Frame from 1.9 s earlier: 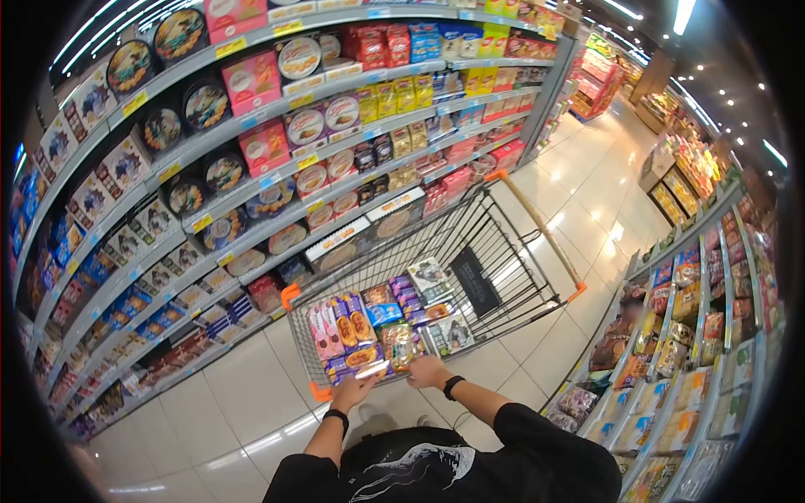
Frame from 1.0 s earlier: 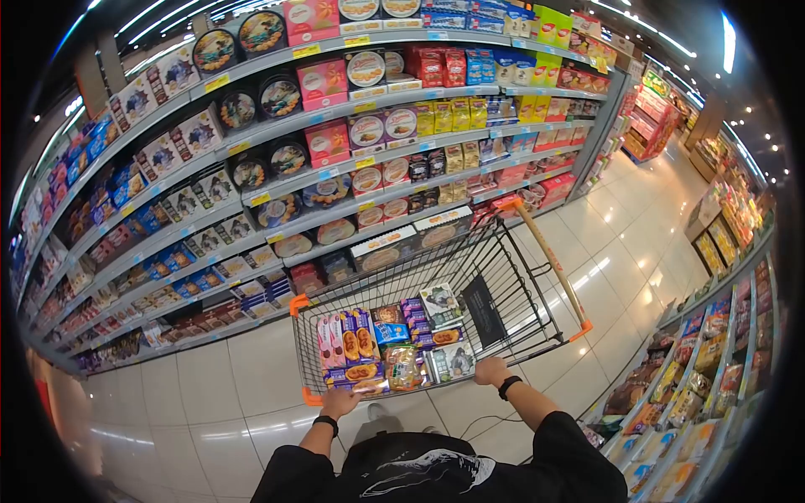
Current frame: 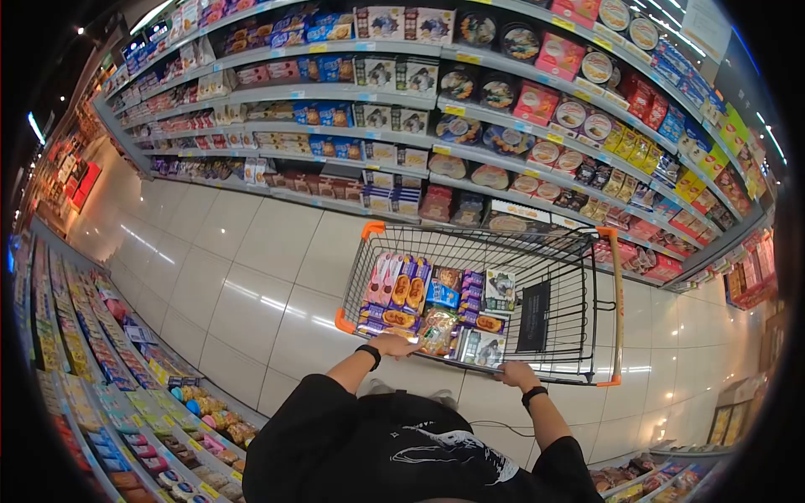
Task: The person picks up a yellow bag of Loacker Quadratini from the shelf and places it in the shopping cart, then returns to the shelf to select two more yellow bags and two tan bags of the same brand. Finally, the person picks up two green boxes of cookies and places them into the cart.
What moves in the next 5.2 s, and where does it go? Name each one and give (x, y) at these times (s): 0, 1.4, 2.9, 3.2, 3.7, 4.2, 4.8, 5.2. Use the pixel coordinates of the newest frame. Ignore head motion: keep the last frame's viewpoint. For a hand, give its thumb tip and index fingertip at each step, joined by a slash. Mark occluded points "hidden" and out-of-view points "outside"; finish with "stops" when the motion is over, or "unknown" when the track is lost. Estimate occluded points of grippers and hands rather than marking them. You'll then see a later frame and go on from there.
wire shopping cart with orange corners: (465, 299) (362, 275) (269, 208) (248, 203) (216, 197) (196, 205) (157, 213) (150, 222)
left hand: (420, 346)/(404, 358) (314, 310)/(307, 321) (248, 250)/(247, 255) (249, 230)/(252, 234) (233, 233)/(239, 244) (208, 241)/(209, 247) (186, 251)/(188, 259) (166, 272)/(166, 276)
right hand: (495, 376)/(500, 373) (395, 336)/(404, 334) (293, 247)/(303, 246) (261, 248)/(268, 239) (224, 223)/(228, 217) (245, 191)/(253, 163) (211, 190)/(204, 182) (205, 201)/(204, 199)

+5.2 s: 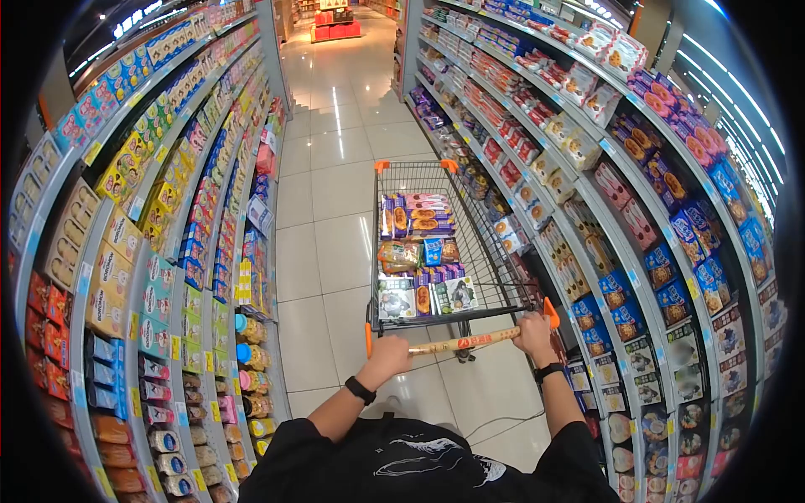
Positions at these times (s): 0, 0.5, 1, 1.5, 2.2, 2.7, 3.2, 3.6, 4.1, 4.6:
wire shopping cart with orange corners: (434, 251) (406, 228) (392, 188) (378, 154) (346, 129) (343, 123) (365, 128) (377, 137) (397, 162) (416, 189)
left hand: (408, 357)/(400, 355) (383, 312)/(374, 309) (356, 265)/(349, 262) (334, 219)/(326, 214) (320, 176)/(316, 174) (324, 167)/(321, 166) (361, 176)/(357, 175) (393, 189)/(388, 190) (432, 211)/(427, 213) (470, 240)/(465, 244)
right hand: (518, 333)/(518, 327) (473, 305)/(476, 301) (445, 267)/(450, 267) (411, 222)/(417, 222) (388, 177)/(394, 178) (389, 162)/(395, 162) (419, 157)/(423, 154) (442, 158)/(445, 155) (464, 165)/(465, 161) (481, 178)/(480, 174)

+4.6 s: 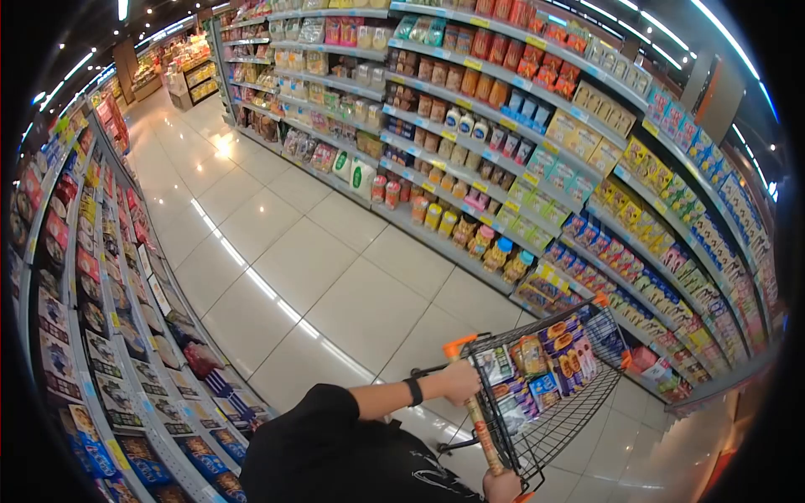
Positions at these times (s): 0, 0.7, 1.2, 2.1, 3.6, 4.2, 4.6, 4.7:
wire shopping cart with orange corners: (543, 381) (492, 344) (451, 304) (348, 235) (235, 151) (212, 141) (210, 132) (211, 128)
left hand: (460, 398)/(461, 391) (411, 387)/(407, 380) (378, 370)/(373, 362) (318, 328)/(311, 324) (216, 204)/(211, 207) (202, 186)/(197, 190) (198, 176)/(194, 179) (198, 172)/(193, 175)
right hand: (500, 468)/(503, 475) (483, 445)/(490, 448) (467, 411)/(476, 411) (416, 332)/(421, 329) (274, 185)/(277, 184) (247, 163)/(251, 162) (242, 152)/(245, 151) (240, 147)/(242, 146)

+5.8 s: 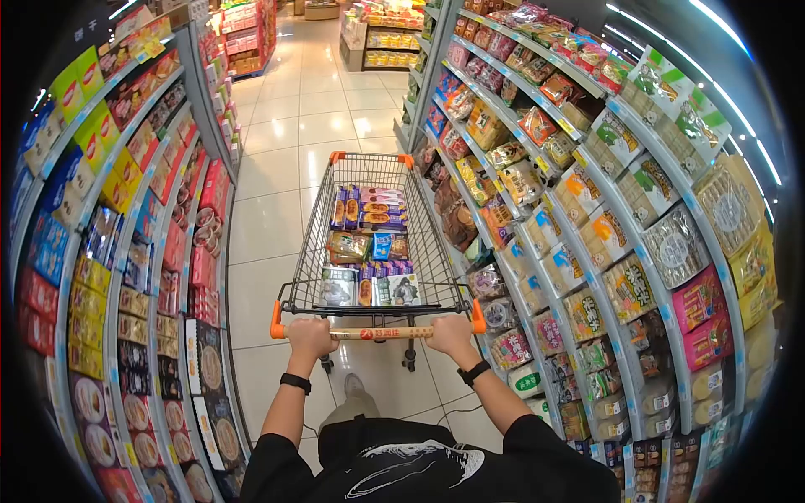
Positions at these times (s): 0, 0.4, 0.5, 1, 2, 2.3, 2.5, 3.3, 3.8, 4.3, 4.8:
wire shopping cart with orange corners: (372, 239) (369, 211) (368, 205) (360, 181) (348, 142) (341, 135) (334, 136) (315, 143) stops
orange and green bag of Want Want rice crackers: (348, 246) (348, 246) (348, 246) (348, 246) (348, 246) (348, 246) (348, 246) (348, 246) (348, 246) (327, 142) (322, 128)
left hand: (332, 335)/(323, 333) (321, 270)/(313, 269) (320, 257)/(312, 256) (312, 203)/(304, 202) (319, 129)/(323, 122) (336, 116)/(339, 112) (333, 118)/(335, 113) (353, 59)/(350, 58) (330, 106)/(324, 110) (326, 140)/(322, 147) (324, 126)/(313, 133)
right hand: (432, 335)/(436, 330) (415, 279)/(418, 275) (411, 268)/(414, 264) (390, 218)/(395, 215) (357, 140)/(368, 143) (338, 138)/(344, 139) (337, 128)/(338, 128) (396, 101)/(394, 102) (360, 75)/(358, 77) (354, 113)/(354, 117) (349, 110)/(348, 114)

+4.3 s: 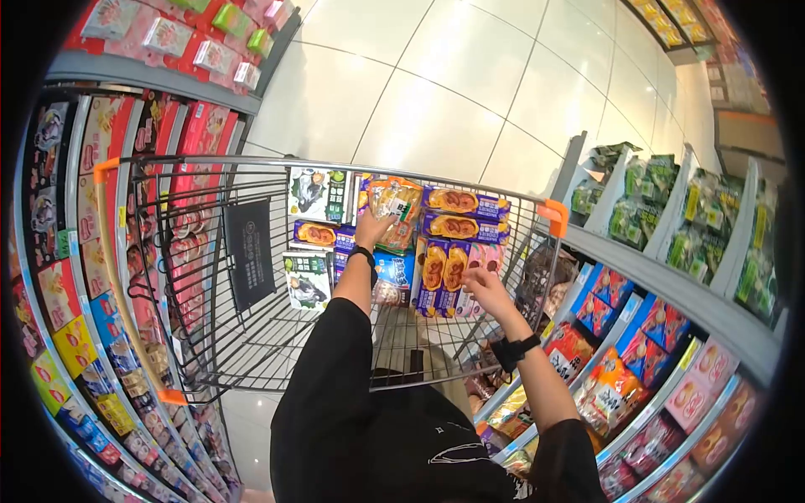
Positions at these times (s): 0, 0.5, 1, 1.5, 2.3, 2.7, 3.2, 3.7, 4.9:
orange and green bag of Want Want rice crackers: (395, 211) (388, 210) (407, 296) (541, 468) outside outside outside outside outside
left hand: (393, 217)/(381, 213) (389, 220)/(363, 204) (399, 321)/(384, 262) (537, 481)/(557, 447) outside outside outside outside outside
right hand: (465, 280)/(462, 273) (459, 269)/(453, 263) (498, 358)/(495, 330) (545, 490)/(574, 470) outside outside outside outside outside

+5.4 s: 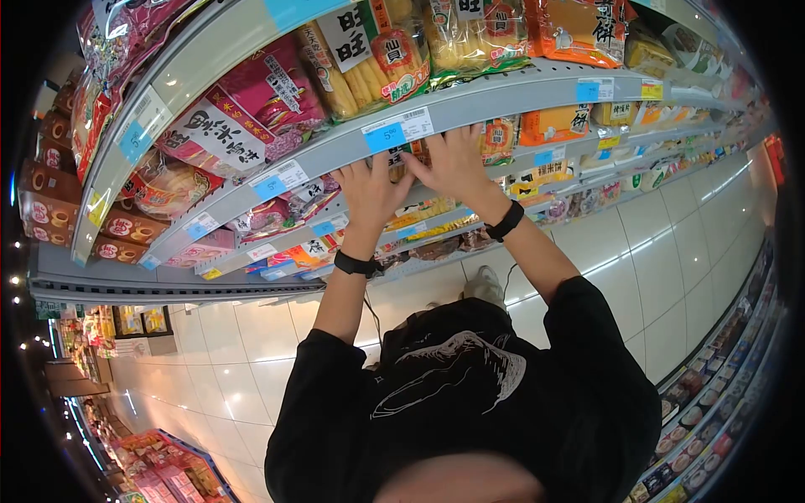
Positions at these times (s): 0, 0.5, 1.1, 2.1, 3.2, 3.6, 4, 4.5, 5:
wire shopping cart with orange corners: (293, 432) (293, 432) (293, 432) (293, 432) (386, 480) (384, 488) (398, 497) (443, 491) (498, 477)
orange and green bag of Want Want rice crackers: (396, 165) (399, 160) (415, 159) (412, 169) hidden hidden hidden hidden hidden
left hand: (407, 167)/(384, 132) (406, 166)/(387, 134) (417, 164)/(390, 131) (436, 221)/(423, 194) (435, 460)/(439, 467) (435, 458)/(440, 464) (440, 460)/(446, 463) (471, 447)/(473, 445) (513, 432)/(512, 432)
right hand: (408, 156)/(416, 117) (402, 154)/(420, 109) (452, 153)/(479, 112) (477, 213)/(475, 188) (403, 410)/(387, 414) (407, 412)/(386, 415) (411, 412)/(389, 417) (433, 397)/(406, 409) (451, 394)/(442, 402)

